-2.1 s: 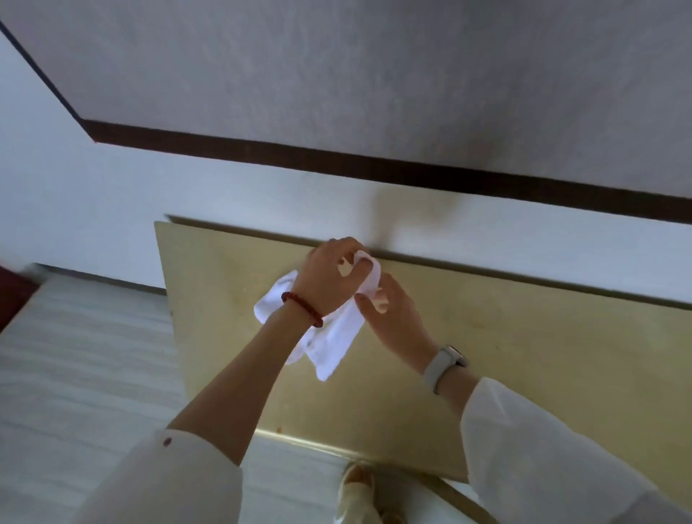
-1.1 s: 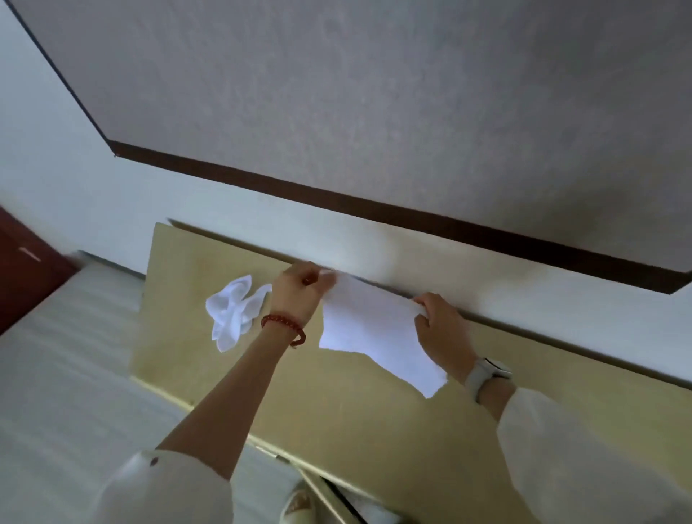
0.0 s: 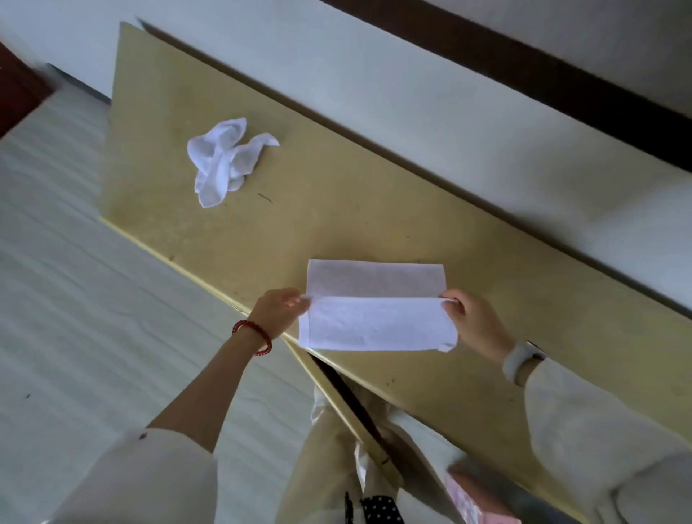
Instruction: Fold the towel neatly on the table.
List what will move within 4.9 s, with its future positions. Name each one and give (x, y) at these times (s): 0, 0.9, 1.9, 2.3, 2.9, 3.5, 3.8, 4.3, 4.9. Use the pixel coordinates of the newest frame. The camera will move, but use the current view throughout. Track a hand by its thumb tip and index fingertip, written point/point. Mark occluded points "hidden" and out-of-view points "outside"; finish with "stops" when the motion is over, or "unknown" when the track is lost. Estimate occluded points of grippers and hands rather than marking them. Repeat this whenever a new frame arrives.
white towel: (376, 310) (376, 294) (377, 296) (378, 296) (347, 301) (353, 302) (348, 296) (338, 277) (346, 287)
left hand: (311, 302)/(296, 314) (307, 255)/(310, 269) (359, 299)/(359, 274) (342, 297)/(336, 270) (282, 273)/(269, 260) (275, 271)/(276, 261) (278, 260)/(282, 250) (279, 258)/(291, 247) (325, 331)/(341, 320)
right hand: (446, 303)/(440, 300) (444, 264)/(437, 266) (387, 297)/(382, 275) (418, 288)/(414, 265) (371, 271)/(365, 266) (328, 237)/(320, 232) (325, 228)/(326, 234) (350, 230)/(341, 226) (386, 303)/(376, 297)

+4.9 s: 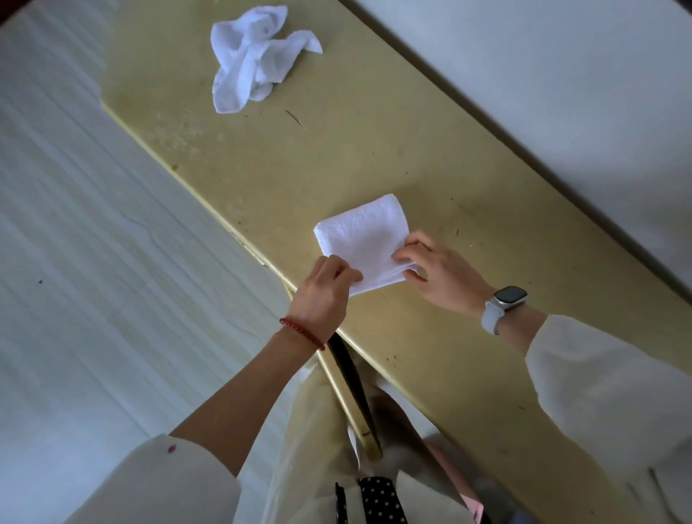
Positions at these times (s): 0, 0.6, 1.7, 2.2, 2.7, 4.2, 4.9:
left hand: (332, 287)/(352, 278) (325, 285)/(347, 282) (344, 287)/(345, 290) (338, 286)/(343, 294) (332, 280)/(335, 283) (344, 259)/(323, 224) (334, 259)/(326, 236)
right hand: (408, 271)/(398, 262) (407, 275)/(399, 263) (408, 274)/(403, 272) (413, 269)/(408, 271) (403, 271)/(405, 275) (366, 243)/(367, 213) (384, 241)/(385, 215)

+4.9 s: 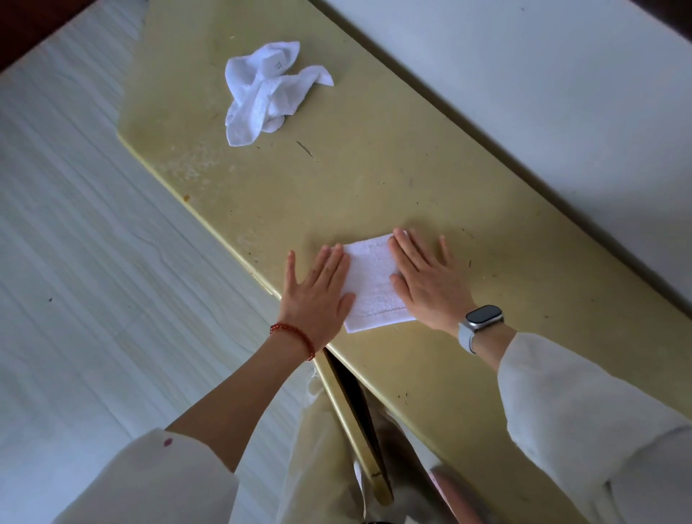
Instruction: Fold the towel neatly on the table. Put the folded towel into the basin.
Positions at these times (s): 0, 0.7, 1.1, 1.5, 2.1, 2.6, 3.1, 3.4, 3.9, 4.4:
white towel: (373, 283) (382, 289) (359, 233) (351, 279) outside hidden hidden hidden outside outside
left hand: (343, 291)/(335, 266) (368, 260)/(370, 249) (333, 224)/(341, 193) (329, 271)/(333, 267) outside unknown
right hand: (394, 273)/(396, 245) (414, 274)/(424, 237) (399, 231)/(414, 232) (324, 234)/(316, 212) outside unknown

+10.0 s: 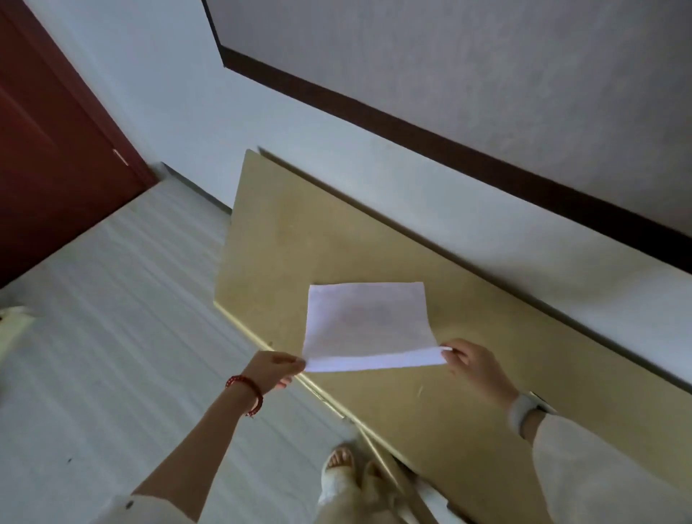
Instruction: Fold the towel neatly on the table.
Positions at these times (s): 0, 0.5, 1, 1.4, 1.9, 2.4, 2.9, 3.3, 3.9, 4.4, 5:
white towel with small label: (370, 327) (378, 354) (377, 356) (378, 355) (379, 358) (370, 360) (382, 373) (385, 367) (368, 349) (356, 337) (349, 343)
left hand: (304, 363)/(304, 363) (318, 320)/(321, 323) (323, 314)/(320, 318) (357, 340)/(359, 322) (349, 351)/(344, 328) (333, 325)/(319, 297) (320, 330)/(301, 325) (313, 331)/(305, 323) (306, 307)/(303, 310) (318, 307)/(318, 305) (324, 365)/(330, 360)
right hand: (444, 352)/(438, 353) (442, 323)/(436, 325) (441, 325)/(434, 324) (401, 346)/(395, 322) (411, 342)/(410, 327) (407, 376)/(417, 372) (343, 306)/(334, 297) (344, 304)/(347, 300) (349, 279)/(349, 285) (357, 274)/(353, 279) (385, 349)/(376, 348)

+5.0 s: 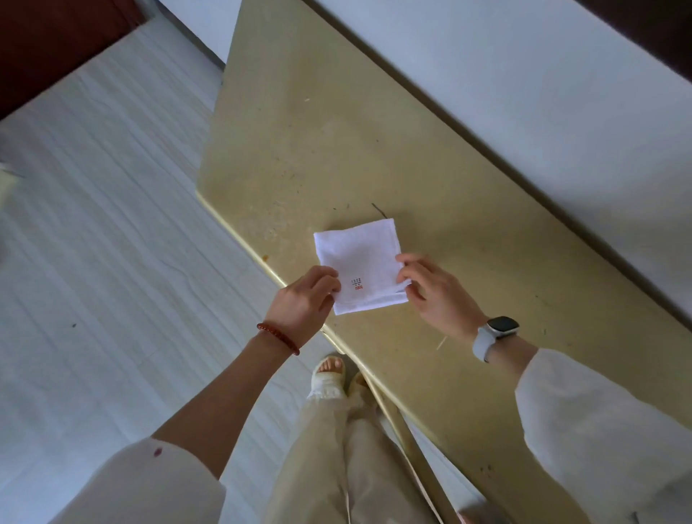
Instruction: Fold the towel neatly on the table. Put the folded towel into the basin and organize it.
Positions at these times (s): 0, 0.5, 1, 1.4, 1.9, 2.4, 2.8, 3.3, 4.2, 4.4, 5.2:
white towel with small label: (362, 266) (360, 268) (360, 268) (362, 269) (354, 269) (362, 269) (366, 269) (370, 277) (143, 259) outside outside
left hand: (329, 294)/(337, 288) (324, 296)/(332, 296) (338, 299)/(337, 297) (337, 309)/(339, 309) (335, 277)/(328, 251) (344, 268)/(338, 242) (331, 257)/(323, 241) (363, 243)/(358, 237) outside/(123, 220) outside unknown
right hand: (411, 285)/(399, 282) (402, 296)/(400, 295) (406, 292)/(404, 293) (407, 301)/(404, 299) (359, 267)/(361, 241) (368, 258)/(367, 230) (396, 250)/(395, 225) (414, 267)/(417, 238) (163, 230)/(182, 227) outside/(8, 243) outside

